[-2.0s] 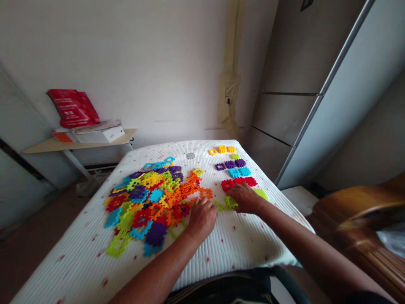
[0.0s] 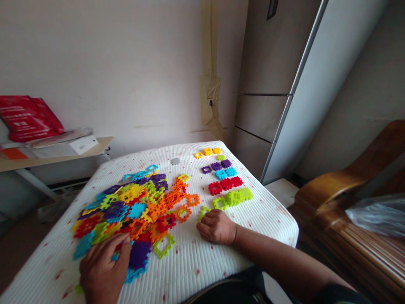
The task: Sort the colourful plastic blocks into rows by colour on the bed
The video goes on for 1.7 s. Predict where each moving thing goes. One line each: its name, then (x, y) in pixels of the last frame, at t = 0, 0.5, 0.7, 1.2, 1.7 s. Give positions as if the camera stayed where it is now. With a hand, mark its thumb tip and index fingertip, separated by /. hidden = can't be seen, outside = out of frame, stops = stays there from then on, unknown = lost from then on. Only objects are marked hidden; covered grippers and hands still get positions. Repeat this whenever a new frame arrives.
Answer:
stack of solid green square blocks: (245, 194) (245, 194) (245, 194) (238, 196) (235, 198)
right hand: (200, 229)/(204, 232) (199, 230)/(204, 233) (202, 227)/(205, 228) (238, 207)/(233, 188) (236, 208)/(227, 190)

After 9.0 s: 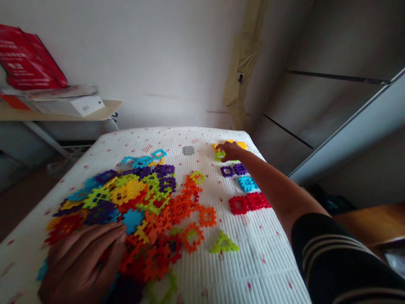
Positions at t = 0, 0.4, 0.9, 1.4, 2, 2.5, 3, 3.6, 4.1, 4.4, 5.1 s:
green triangle block: (223, 243) (223, 243) (221, 247) (222, 180) (204, 156) stops
left hand: (124, 240)/(126, 233) (125, 240)/(127, 234) (117, 245)/(119, 237) (113, 246)/(116, 240) (100, 244)/(102, 239) (99, 246)/(103, 239) (93, 243)/(99, 236) (80, 242)/(96, 230) (100, 240)/(114, 230) (100, 239)/(114, 231) (134, 238)/(148, 223)
right hand: (223, 160)/(216, 149) (222, 160)/(215, 149) (230, 258)/(223, 239) (226, 188)/(219, 177) (207, 160)/(204, 153) (196, 167)/(193, 161) (211, 227)/(206, 214) (210, 239)/(205, 241) (208, 245)/(204, 248) (210, 239)/(208, 246) (210, 232)/(211, 239)

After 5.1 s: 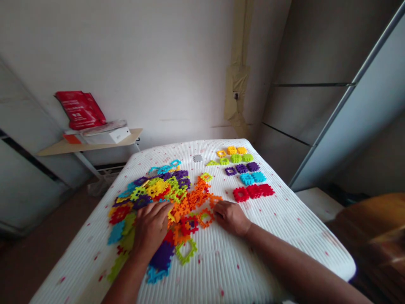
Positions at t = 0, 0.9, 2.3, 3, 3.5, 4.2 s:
left hand: (164, 215)/(172, 206) (133, 213)/(143, 206) (148, 224)/(153, 210) (158, 255)/(156, 243) (151, 247)/(154, 241) (186, 211)/(187, 214)
right hand: (217, 214)/(218, 218) (216, 212)/(216, 217) (213, 215)/(215, 219) (212, 215)/(215, 219) (214, 214)/(215, 219) (212, 212)/(209, 200)

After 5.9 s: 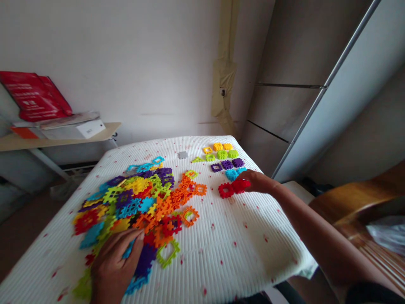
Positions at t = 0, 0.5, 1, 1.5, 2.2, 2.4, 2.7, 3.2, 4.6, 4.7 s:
solid yellow square block: (137, 184) (137, 184) (137, 184) (137, 184) (141, 182) (143, 181) (148, 179) (146, 180) (230, 137) (230, 139)
left hand: (142, 238)/(144, 233) (142, 238)/(144, 233) (127, 236)/(132, 231) (117, 195)/(122, 190) (148, 187)/(140, 182) (153, 188)/(145, 184) (153, 185)/(150, 179) (146, 187)/(144, 169) (159, 178)/(158, 175) (157, 177)/(156, 175)
right hand: (240, 189)/(236, 185) (239, 189)/(234, 187) (229, 190)/(226, 189) (200, 215)/(202, 219) (200, 213)/(202, 217) (200, 213)/(202, 217) (200, 213)/(203, 217) (199, 209)/(199, 212) (232, 143)/(228, 134) (232, 144)/(228, 137)

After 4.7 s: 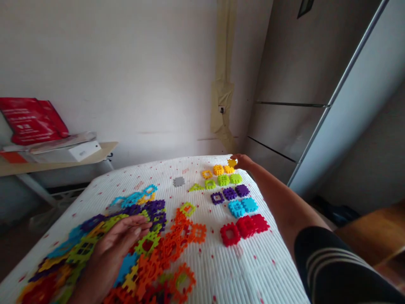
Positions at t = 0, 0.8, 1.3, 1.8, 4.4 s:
solid yellow square block: (232, 162) (229, 167) stops
yellow lattice square block: hidden hidden (121, 246) (127, 245) (216, 170)
left hand: (141, 227)/(141, 220) (133, 223)/(134, 218) (99, 233)/(98, 228) (125, 237)/(121, 243) (113, 232)/(121, 228)
right hand: (235, 168)/(231, 159) (234, 172)/(227, 166) (231, 165)/(225, 158) (213, 201)/(202, 194) unknown

